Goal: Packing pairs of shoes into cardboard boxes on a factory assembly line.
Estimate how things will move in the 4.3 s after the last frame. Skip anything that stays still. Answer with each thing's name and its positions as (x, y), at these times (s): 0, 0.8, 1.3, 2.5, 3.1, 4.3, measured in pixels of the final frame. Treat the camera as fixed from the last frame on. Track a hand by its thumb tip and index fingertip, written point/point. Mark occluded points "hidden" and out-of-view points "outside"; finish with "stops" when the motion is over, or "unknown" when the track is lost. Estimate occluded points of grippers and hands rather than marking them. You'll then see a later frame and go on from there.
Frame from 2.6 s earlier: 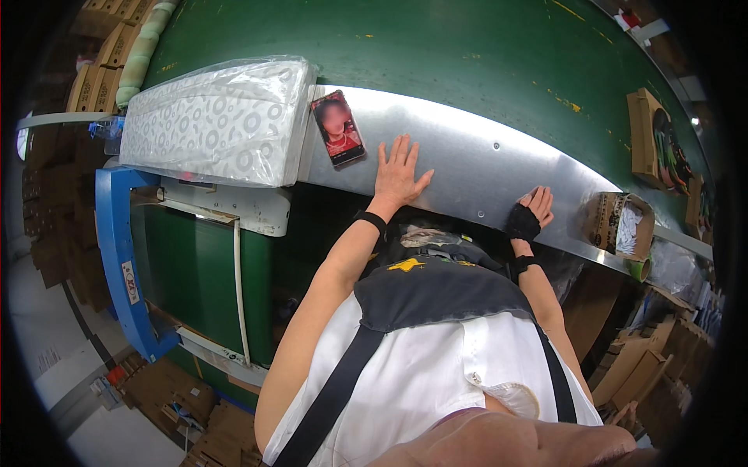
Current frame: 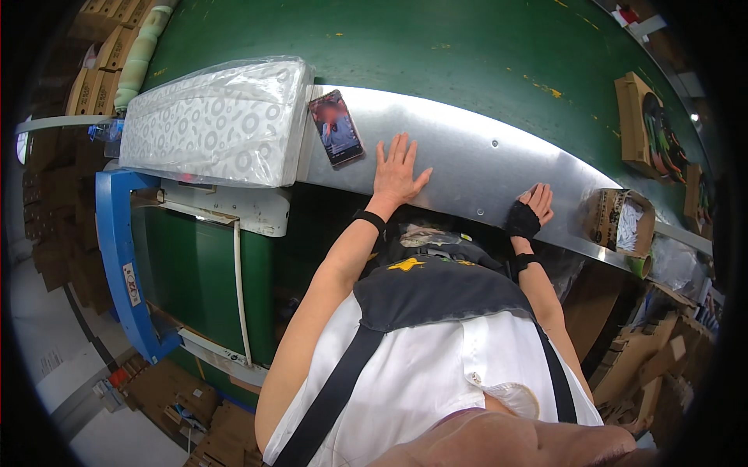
black sneaker with green and orange trim: (654, 138) (654, 138) (654, 138) (654, 138) (649, 124) (528, 207)
black sneaker with green and orange trim: (669, 135) (669, 135) (669, 135) (669, 135) (663, 134) (529, 165)
right hand: (528, 194)/(541, 184) (527, 194)/(540, 183) (514, 189)/(525, 183) (600, 218)/(599, 213) (647, 155)/(654, 146) (601, 132)/(604, 121)

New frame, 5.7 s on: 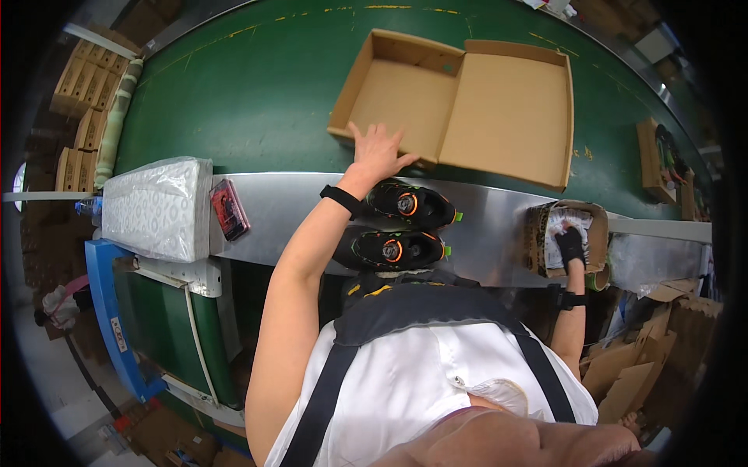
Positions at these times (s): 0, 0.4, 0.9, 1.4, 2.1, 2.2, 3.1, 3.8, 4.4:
brown cardboard shoe box: (438, 107) (395, 108) (389, 113) (375, 116) (375, 116) (381, 117) (334, 109) stops
black sneaker with green and orange trim: (389, 250) (389, 250) (389, 250) (389, 250) (389, 250) (389, 250) (389, 250) (383, 251) (346, 83)
patterned white tissue paper sheet: hidden hidden hidden hidden (150, 218) (142, 211) (387, 110) (403, 101) (371, 101)
left hand: (415, 156)/(398, 129) (374, 173)/(352, 165) (372, 171)/(350, 155) (273, 162)/(273, 153) (149, 219)/(151, 223) (124, 210)/(129, 214) (306, 135)/(296, 106) (282, 140)/(286, 137) (261, 132)/(263, 127)
right hand: (556, 230)/(561, 225) (561, 219)/(560, 217) (441, 161)/(453, 131) (370, 183)/(364, 162) (359, 170)/(350, 160) (363, 169)/(356, 158) (520, 123)/(515, 135) (416, 286)/(425, 268) (373, 132)/(376, 136)

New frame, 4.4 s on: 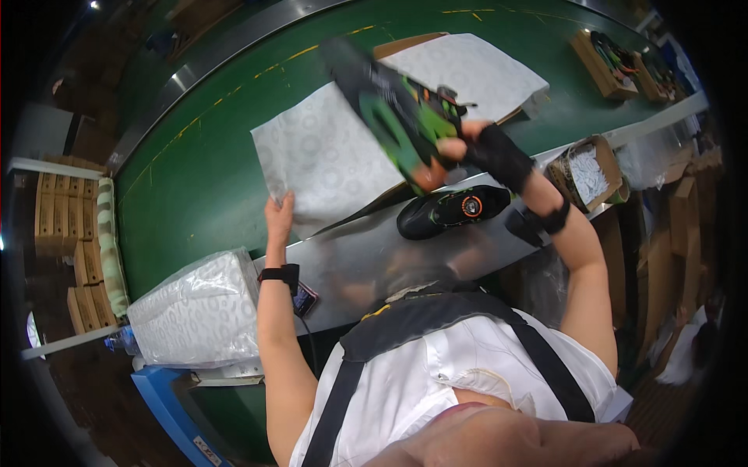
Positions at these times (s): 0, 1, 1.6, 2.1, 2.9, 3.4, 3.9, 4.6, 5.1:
brown cardboard shoe box: (395, 140) (395, 140) (395, 140) (395, 140) (313, 153) (321, 150) (320, 184) (246, 422) (246, 422)
black sneaker with green and orange trim: (453, 211) (452, 216) (387, 197) (320, 153) hidden hidden hidden hidden hidden
patterned white tissue paper sheet: (392, 126) (383, 129) (369, 138) (369, 138) hidden hidden hidden hidden hidden
left hand: (290, 193)/(288, 187) (369, 189)/(354, 178) (375, 239)/(352, 205) (312, 146)/(324, 145) (289, 182)/(297, 186) (298, 178)/(303, 187) (293, 223)/(309, 211) (230, 377)/(234, 355) (613, 341)/(595, 333)
right hand: (447, 152)/(441, 155) (474, 210)/(485, 176) (375, 241)/(342, 218) (412, 245)/(405, 221) (395, 176)/(370, 167) (394, 174)/(370, 163) (409, 188)/(379, 173) (473, 210)/(476, 193) (484, 190)/(487, 170)

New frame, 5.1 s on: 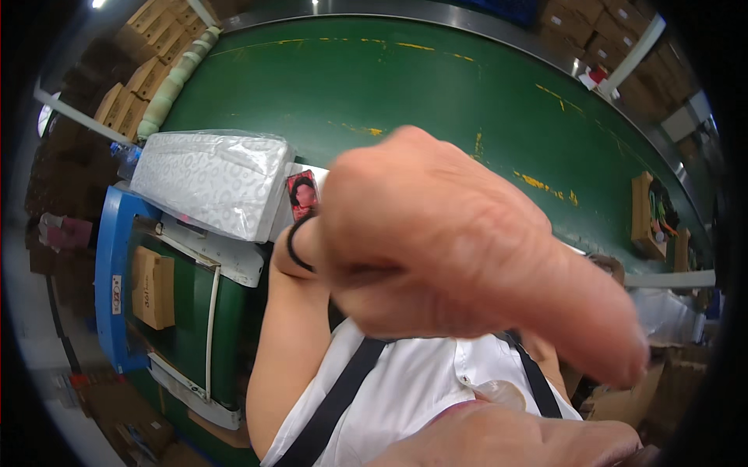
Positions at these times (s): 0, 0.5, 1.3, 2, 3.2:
left hand: (607, 168)/(596, 179) (529, 304)/(457, 321) (613, 410)/(662, 413) unknown

